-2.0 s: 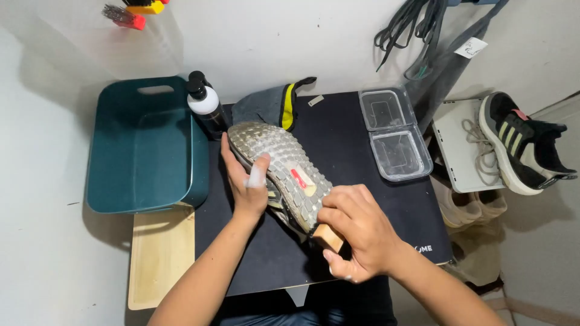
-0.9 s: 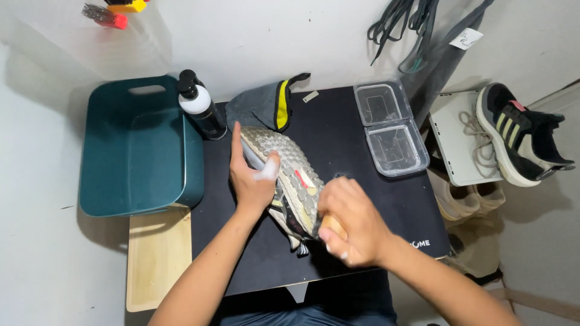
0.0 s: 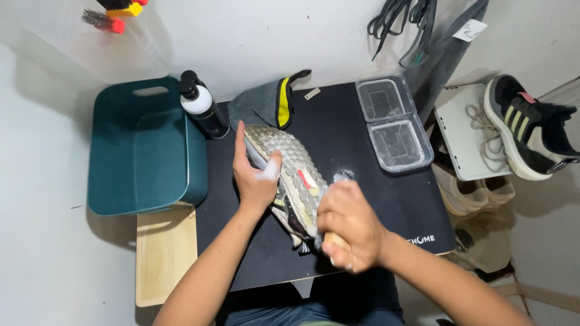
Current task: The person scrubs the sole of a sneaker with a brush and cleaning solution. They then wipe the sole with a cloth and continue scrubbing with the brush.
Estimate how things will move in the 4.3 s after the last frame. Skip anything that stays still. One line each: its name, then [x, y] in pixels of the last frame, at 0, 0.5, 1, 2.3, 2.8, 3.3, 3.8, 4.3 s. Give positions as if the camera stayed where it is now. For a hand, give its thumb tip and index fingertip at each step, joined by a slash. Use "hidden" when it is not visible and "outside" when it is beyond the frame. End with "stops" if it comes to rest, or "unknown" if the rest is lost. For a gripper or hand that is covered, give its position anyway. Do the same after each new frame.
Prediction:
striped sneaker with soapy gray sole: [289, 184] [294, 185] [295, 185] [293, 184] [293, 187] [297, 190] [295, 195] [290, 201]
wooden scrub brush: [334, 239] [343, 197] [343, 190] [319, 249] [318, 215] [317, 183] [312, 184] hidden
left hand: [274, 152]/[240, 122] [279, 152]/[242, 122] [280, 152]/[244, 122] [282, 154]/[246, 122] [285, 155]/[248, 123] [285, 154]/[250, 122] [287, 158]/[253, 122] [292, 159]/[275, 122]
right hand: [327, 247]/[320, 230] [334, 200]/[338, 193] [333, 190]/[339, 186] [304, 251]/[307, 239] [314, 202]/[318, 195] [306, 185]/[310, 178] [303, 190]/[308, 182] [298, 210]/[306, 205]

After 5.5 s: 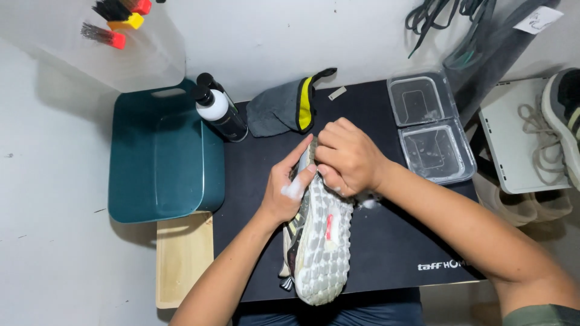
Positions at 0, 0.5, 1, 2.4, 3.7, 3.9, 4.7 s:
striped sneaker with soapy gray sole: [319, 225] [319, 225] [306, 237] [307, 235] [320, 238] [307, 236] [321, 238]
left hand: [312, 165]/[310, 136] [309, 162]/[313, 138] [314, 162]/[322, 145] [319, 165]/[332, 151] [321, 166]/[334, 152] [319, 168]/[334, 154] [323, 169]/[341, 179]
right hand: [322, 168]/[326, 163] [320, 175]/[326, 171] [314, 231]/[327, 228] [315, 268]/[314, 255] [331, 159]/[339, 166] [321, 269]/[317, 255] [340, 158]/[351, 167]

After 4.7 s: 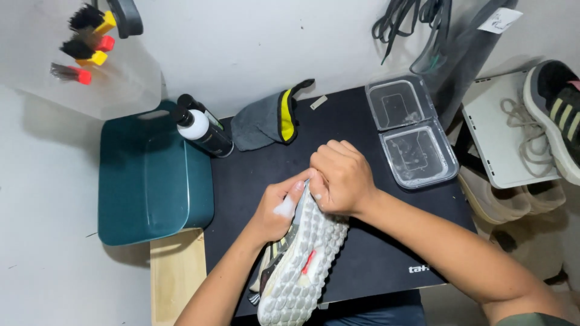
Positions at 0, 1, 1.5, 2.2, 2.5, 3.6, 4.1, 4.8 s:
striped sneaker with soapy gray sole: [303, 249] [306, 252] [309, 254] [309, 239] [307, 254] [305, 252] [307, 254] [309, 233]
wooden scrub brush: hidden hidden hidden [326, 217] hidden hidden hidden [320, 245]
left hand: [302, 181]/[321, 190] [303, 182]/[319, 167] [308, 184]/[323, 170] [303, 184]/[316, 169] stops
right hand: [317, 170]/[328, 178] [317, 168]/[327, 177] [316, 162]/[328, 170] [295, 275]/[305, 268] [320, 177]/[332, 186] [315, 201]/[326, 199] [315, 199]/[325, 198] [298, 308]/[309, 296]

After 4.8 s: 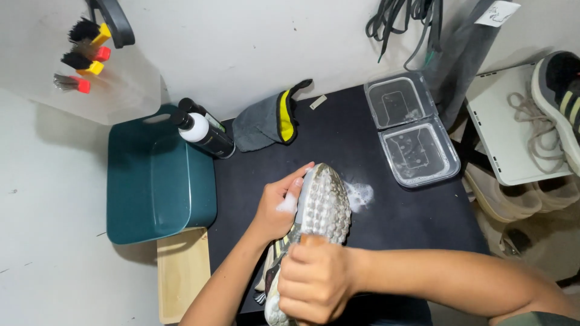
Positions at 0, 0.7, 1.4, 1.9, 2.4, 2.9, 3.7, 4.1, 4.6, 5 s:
striped sneaker with soapy gray sole: [306, 231] [295, 249] [308, 252] [311, 247] [308, 249] [307, 248] [311, 235] [295, 252] [305, 250] [305, 247]
right hand: [289, 303]/[302, 292] [303, 266]/[312, 247] [305, 202]/[311, 197] [319, 174]/[332, 181] [308, 192]/[322, 196] [307, 196]/[320, 199] [292, 311]/[305, 305] [295, 237]/[310, 236] [306, 194]/[319, 204] [305, 211]/[316, 205]

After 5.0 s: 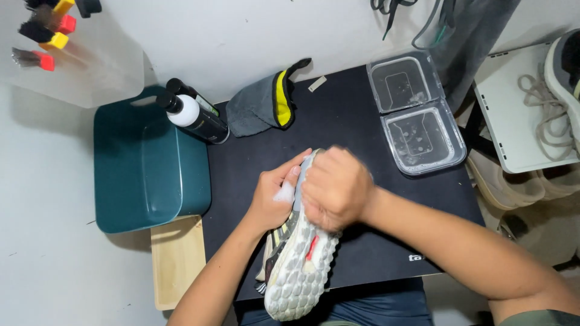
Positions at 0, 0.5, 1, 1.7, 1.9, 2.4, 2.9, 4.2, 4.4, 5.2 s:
striped sneaker with soapy gray sole: [303, 238] [293, 237] [307, 219] [305, 240] [305, 238] [306, 244] [283, 251] [253, 256] stops
wooden scrub brush: hidden hidden hidden hidden hidden [320, 182] [318, 194] hidden hidden hidden
left hand: [295, 169]/[309, 152] [296, 166]/[309, 151] [296, 166]/[308, 151] [296, 168]/[310, 151] [294, 168]/[309, 152] [314, 243]/[279, 180] [288, 305]/[242, 265] [269, 302]/[209, 281] [266, 305]/[209, 279] [268, 309]/[215, 280]
right hand: [303, 202]/[315, 195] [299, 263]/[310, 250] [299, 300]/[309, 277] [305, 188]/[318, 190] [316, 175]/[322, 182] [321, 158]/[326, 173] [318, 170]/[323, 183] [261, 278]/[288, 269] [271, 240]/[290, 242] [275, 242]/[298, 236]

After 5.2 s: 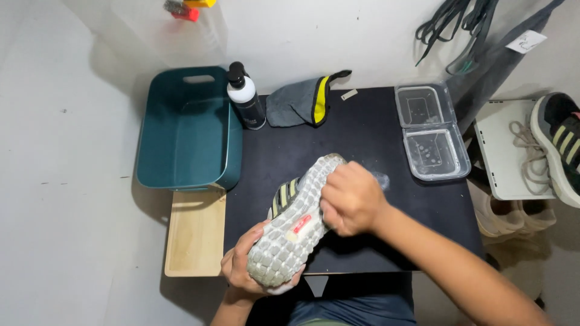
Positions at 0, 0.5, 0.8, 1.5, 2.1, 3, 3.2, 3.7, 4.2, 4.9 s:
left hand: [301, 265]/[259, 231] [302, 263]/[258, 231] [287, 266]/[258, 230] [301, 262]/[258, 229] [297, 271]/[257, 232] [298, 261]/[251, 228] [292, 263]/[251, 229] [296, 263]/[254, 229] stops
right hand: [322, 202]/[336, 204] [320, 213]/[332, 218] [290, 276]/[309, 261] [306, 217]/[322, 218] [325, 190]/[338, 200] [310, 217]/[326, 220] [283, 247]/[299, 242] [302, 224]/[318, 226] [310, 203]/[322, 206] [289, 262]/[307, 255]

